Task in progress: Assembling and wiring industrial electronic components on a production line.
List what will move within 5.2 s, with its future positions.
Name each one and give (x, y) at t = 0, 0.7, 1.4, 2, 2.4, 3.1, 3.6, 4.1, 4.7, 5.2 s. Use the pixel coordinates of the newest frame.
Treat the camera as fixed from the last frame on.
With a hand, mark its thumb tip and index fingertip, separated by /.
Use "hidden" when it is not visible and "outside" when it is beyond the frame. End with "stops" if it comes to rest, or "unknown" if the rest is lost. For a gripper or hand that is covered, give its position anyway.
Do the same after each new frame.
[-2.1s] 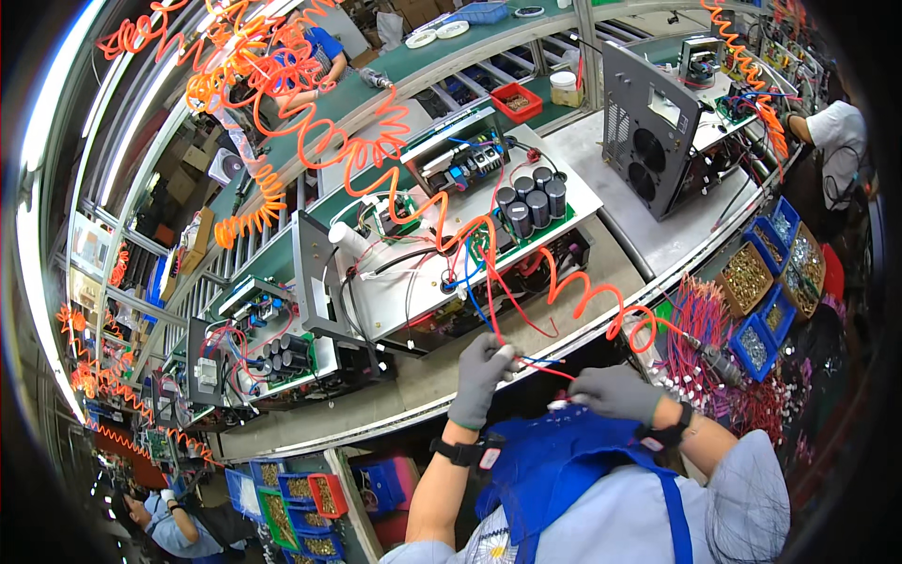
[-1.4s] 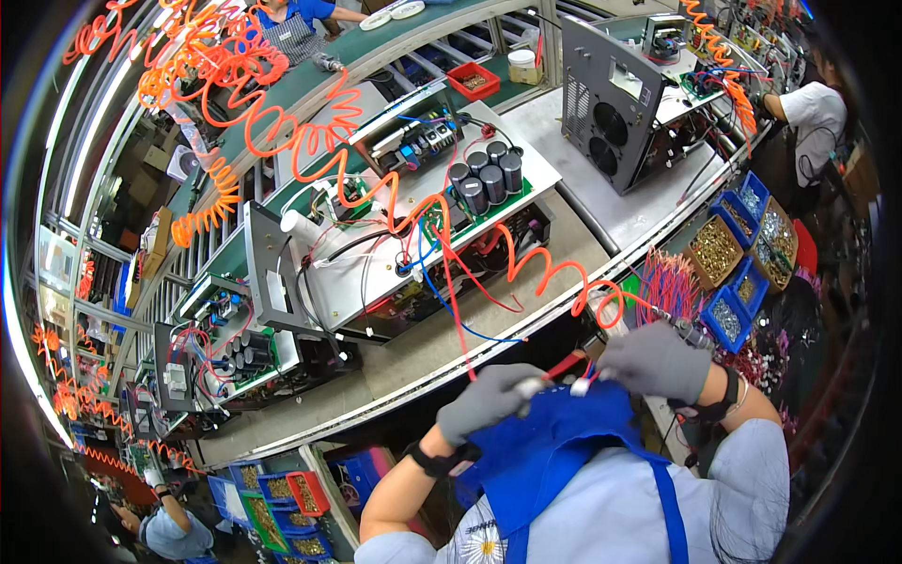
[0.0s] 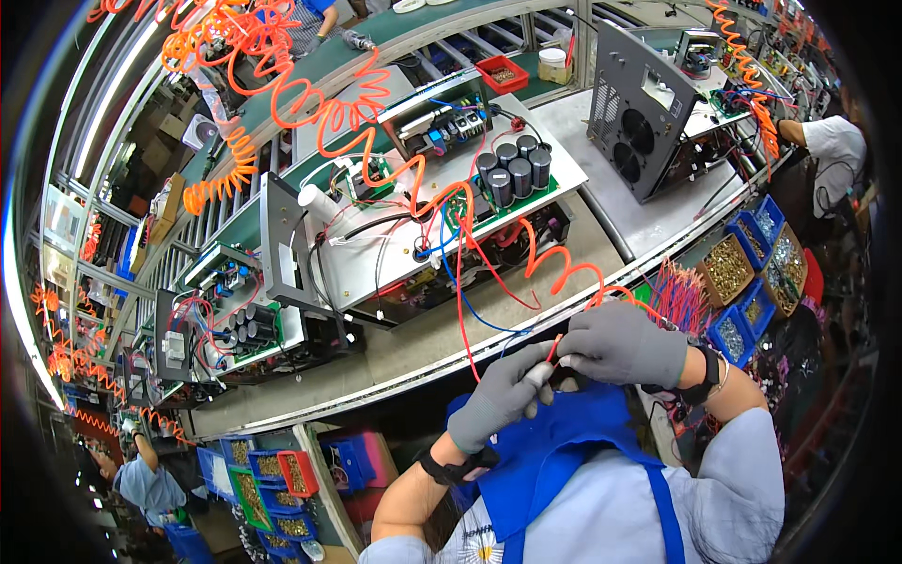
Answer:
red-blue lead with white plug: (552, 352) (558, 383) (542, 365) (546, 384) (540, 381) (547, 375) (541, 359) (507, 407) (461, 341) (596, 373)
long red wire: (462, 324) (459, 328) (471, 303) (456, 323) (454, 316) (461, 311) (470, 315) (467, 310) (428, 303) (449, 310)
long blue wire: (471, 307) (471, 307) (471, 307) (471, 307) (471, 307) (471, 307) (471, 307) (472, 308) (456, 279) (498, 291)
left hand: (549, 369)/(560, 353) (552, 392)/(564, 387) (541, 380)/(547, 373) (544, 389)/(540, 382) (538, 389)/(534, 388) (545, 391)/(543, 387) (545, 382)/(551, 387) (472, 367)/(488, 374) (454, 385)/(455, 368) (586, 373)/(588, 364)
right hand: (572, 362)/(573, 355) (562, 365)/(553, 361) (553, 378)/(547, 345) (550, 373)/(549, 377) (550, 383)/(550, 382) (554, 373)/(554, 380) (557, 383)/(549, 372) (519, 373)/(509, 366) (473, 328)/(483, 322) (614, 378)/(618, 371)

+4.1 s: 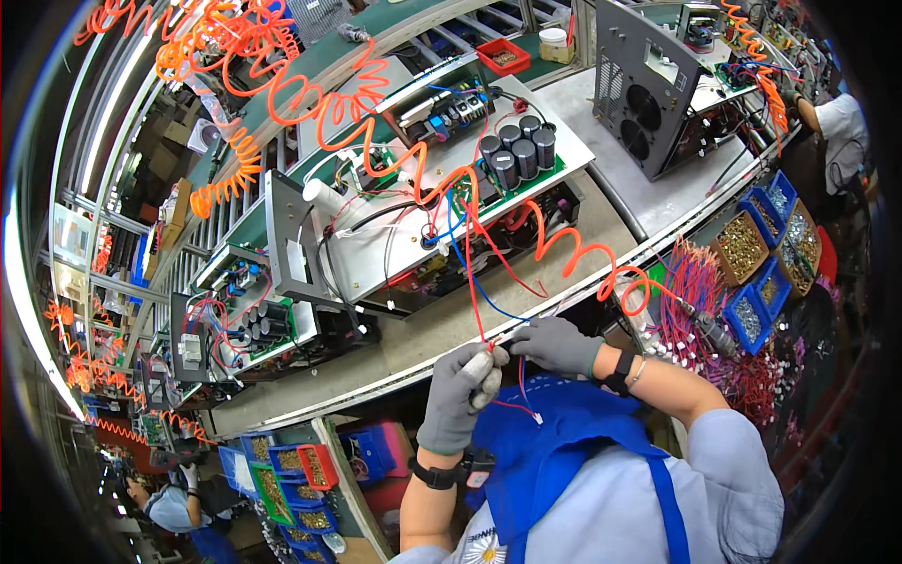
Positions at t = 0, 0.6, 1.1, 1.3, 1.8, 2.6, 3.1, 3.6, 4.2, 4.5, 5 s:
red-blue lead with white plug: (519, 395) (470, 328) (610, 357) (595, 356) (544, 382) (521, 382) (515, 391) (511, 394) (547, 322) (515, 382) (546, 328)
long red wire: (475, 296) (435, 292) (459, 297) (449, 292) (439, 312) (435, 306) (437, 309) (436, 308) (432, 303) (438, 304) (427, 306)
long blue wire: (483, 293) (465, 265) (508, 276) (491, 277) (472, 288) (464, 285) (470, 288) (472, 288) (453, 284) (460, 277) (456, 284)
left hand: (482, 355)/(499, 361) (464, 374)/(465, 357) (600, 357)/(602, 348) (585, 338)/(590, 334) (557, 324)/(563, 330) (550, 326)/(544, 332) (557, 342)/(557, 343) (557, 351)/(554, 301) (548, 327)/(541, 313) (538, 328)/(531, 328) (552, 344)/(539, 341)
right hand: (533, 358)/(523, 351) (485, 314)/(495, 307) (629, 362)/(633, 355) (635, 365)/(634, 354) (582, 344)/(588, 334) (583, 340)/(583, 330) (583, 329)/(578, 316) (569, 327)/(562, 325) (565, 324)/(555, 324) (560, 328)/(555, 311) (557, 334)/(551, 322)

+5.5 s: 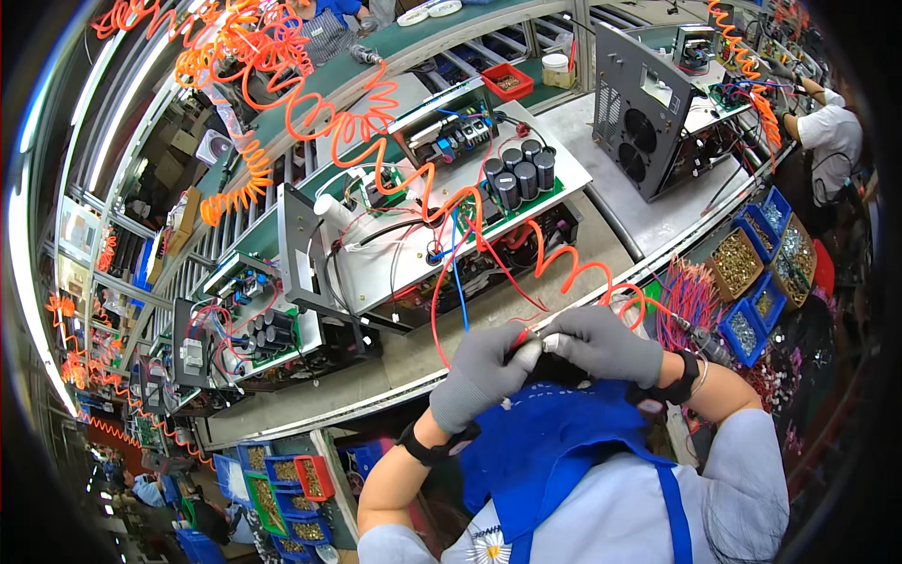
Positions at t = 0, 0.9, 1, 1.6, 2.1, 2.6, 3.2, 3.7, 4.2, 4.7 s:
red-blue lead with white plug: (507, 399) (507, 395) (502, 395) (479, 401) (537, 389) (581, 377) (549, 388) (544, 389) (552, 355) (555, 354)
long red wire: (433, 313) (443, 296) (443, 299) (437, 294) (439, 307) (445, 303) (429, 330) (443, 318) (437, 320) (433, 321)
long blue wire: (459, 289) (461, 280) (462, 281) (455, 284) (458, 294) (472, 289) (456, 312) (469, 304) (461, 306) (458, 307)
long red wire: (509, 276) (509, 276) (509, 276) (509, 276) (490, 268) (488, 293) (446, 322) (458, 313) (446, 311) (443, 312)
left hand: (536, 349)/(528, 347) (519, 332)/(520, 341) (522, 333)/(522, 342) (513, 346)/(513, 336) (545, 325)/(543, 330) (577, 360)/(572, 354) (534, 378)/(533, 370) (551, 334)/(556, 347) (545, 339)/(542, 351) (548, 342)/(540, 345)
right hand: (550, 348)/(544, 347) (541, 338)/(535, 318) (537, 340)/(529, 320) (494, 385)/(484, 374) (511, 337)/(504, 307) (616, 379)/(615, 371) (573, 376)/(574, 379) (575, 379)/(574, 365) (581, 353)/(580, 340) (579, 354)/(583, 345)

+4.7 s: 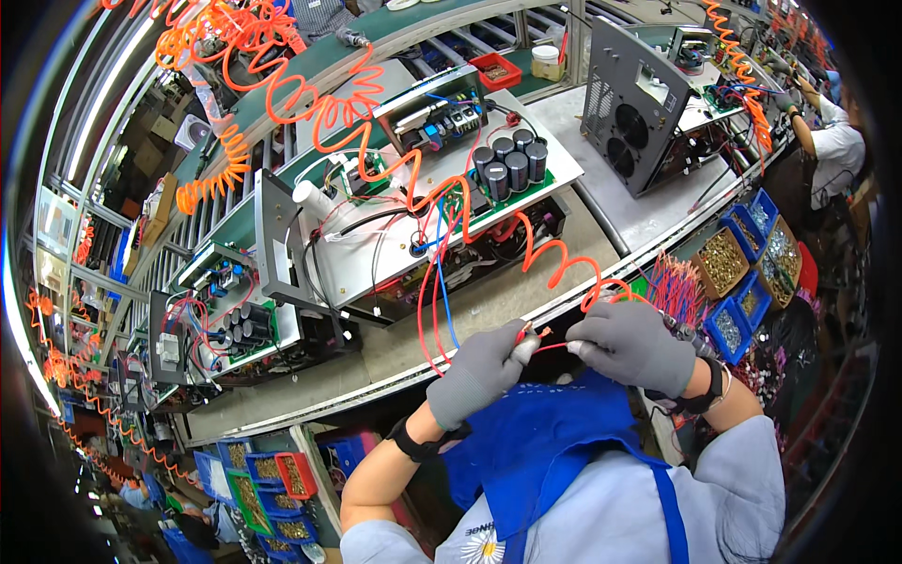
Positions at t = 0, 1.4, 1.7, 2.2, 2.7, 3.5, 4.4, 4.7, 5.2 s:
red-blue lead with white plug: (547, 352) (534, 368) (455, 334) (509, 345) (493, 339) (495, 382) (426, 401) (448, 379) hidden
long red wire: (419, 317) (428, 307) (409, 312) (417, 310) (417, 299) (424, 291) (397, 286) (402, 289) (410, 296)
long blue wire: (445, 302) (457, 286) (439, 297) (443, 292) (438, 291) (442, 283) (410, 280) (412, 282) hidden
long red wire: (434, 310) (461, 291) (431, 303) (446, 300) (442, 289) (437, 283) (335, 291) (366, 281) (341, 305)
left hand: (540, 340)/(530, 343) (539, 369)/(538, 366) (533, 351)/(530, 338) (525, 358)/(516, 359) (507, 349)/(504, 340) (507, 342)/(504, 344) (443, 334)/(445, 346) (444, 322)/(454, 329) (390, 308)/(403, 301)
right hand: (572, 352)/(575, 343) (554, 344)/(545, 335) (555, 351)/(544, 354) (538, 355)/(523, 336) (534, 338)/(524, 309) (523, 339)/(514, 319) (443, 324)/(444, 312) (471, 279)/(450, 292) (440, 348)/(426, 330)

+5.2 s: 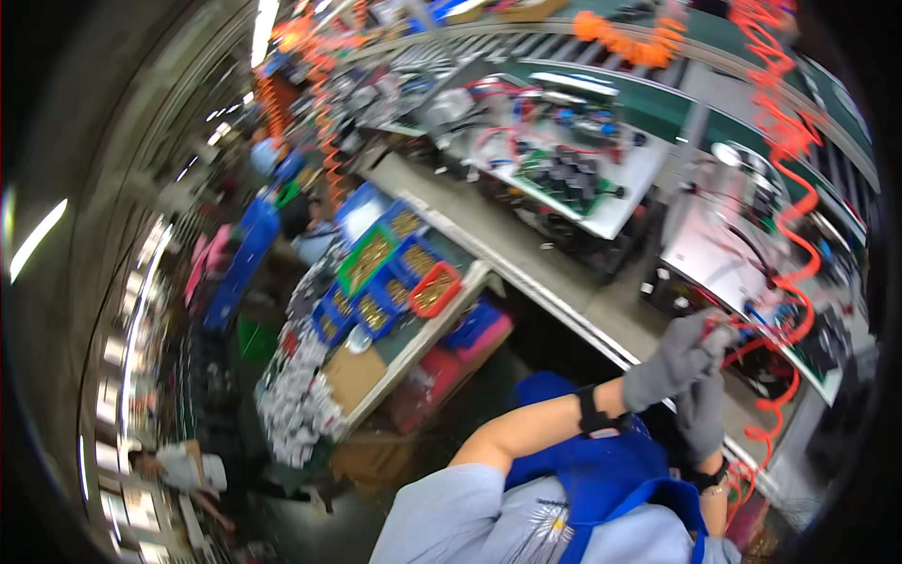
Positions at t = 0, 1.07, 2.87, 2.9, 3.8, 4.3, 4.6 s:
long red wire: (740, 348) hidden (748, 340) (751, 342) (715, 326) (704, 336) (710, 340)
long blue wire: hidden hidden (761, 350) (764, 351) (720, 338) (711, 356) (721, 346)
long red wire: (761, 331) hidden (782, 405) (784, 405) (739, 314) (717, 343) (729, 330)
left hand: (724, 337)/(729, 341) (373, 371)/(346, 369) (854, 309)/(846, 293) (849, 316)/(842, 307) (711, 431)/(703, 426) (716, 444)/(720, 429) (725, 440)/(721, 433)
right hand: (682, 383)/(689, 359) (741, 312)/(756, 301) (747, 402)/(732, 391) (751, 402)/(736, 390) outside (754, 561)/(771, 544) unknown

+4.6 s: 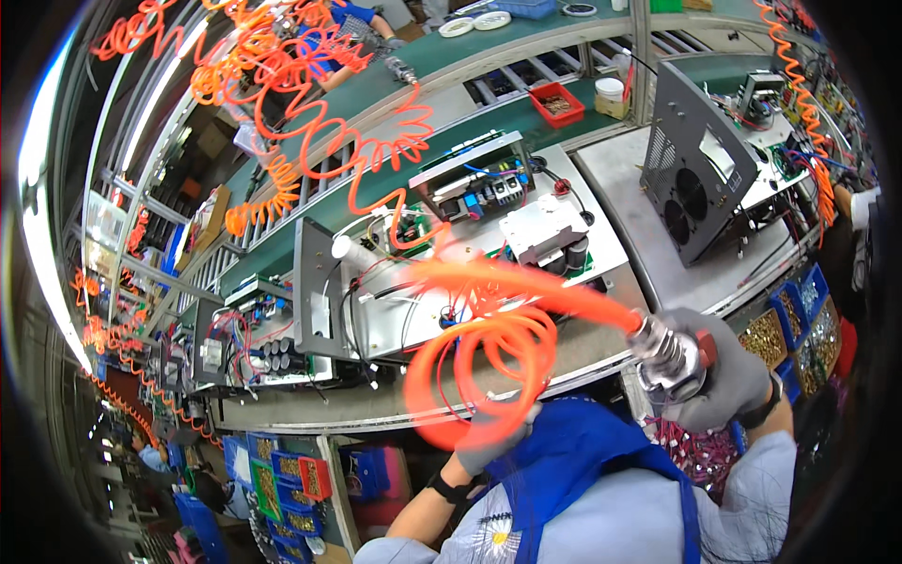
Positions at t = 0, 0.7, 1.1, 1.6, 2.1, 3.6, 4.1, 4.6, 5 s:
pneumatic screwdriver: (674, 367) (580, 64) (577, 80) (546, 83) (542, 87) (531, 89) (548, 75) (543, 86) (550, 85)
long red wire: (440, 374) (409, 343) (444, 345) (453, 352) (422, 355) (439, 351) (439, 353) (439, 354) (430, 351)
long blue wire: (451, 368) (425, 348) (442, 318) (446, 320) (423, 327) (438, 319) (440, 320) (435, 320) (431, 322)
long red wire: (446, 354) (417, 327) (459, 321) (466, 325) (440, 329) (455, 321) (456, 323) (450, 327) (446, 324)
left hand: (537, 408)/(538, 401) (501, 299)/(487, 271) (554, 261)/(520, 228) (552, 256)/(516, 235) (531, 286)/(532, 291) (565, 259)/(536, 234) (567, 260)/(532, 236) (507, 255)/(515, 244) (525, 267)/(527, 265)
right hand: (670, 418)/(640, 343) outside (541, 71)/(528, 24) (494, 122)/(484, 65) (490, 119)/(475, 61) (489, 127)/(472, 90) (500, 99)/(486, 45) (499, 107)/(485, 57) (504, 109)/(488, 58)

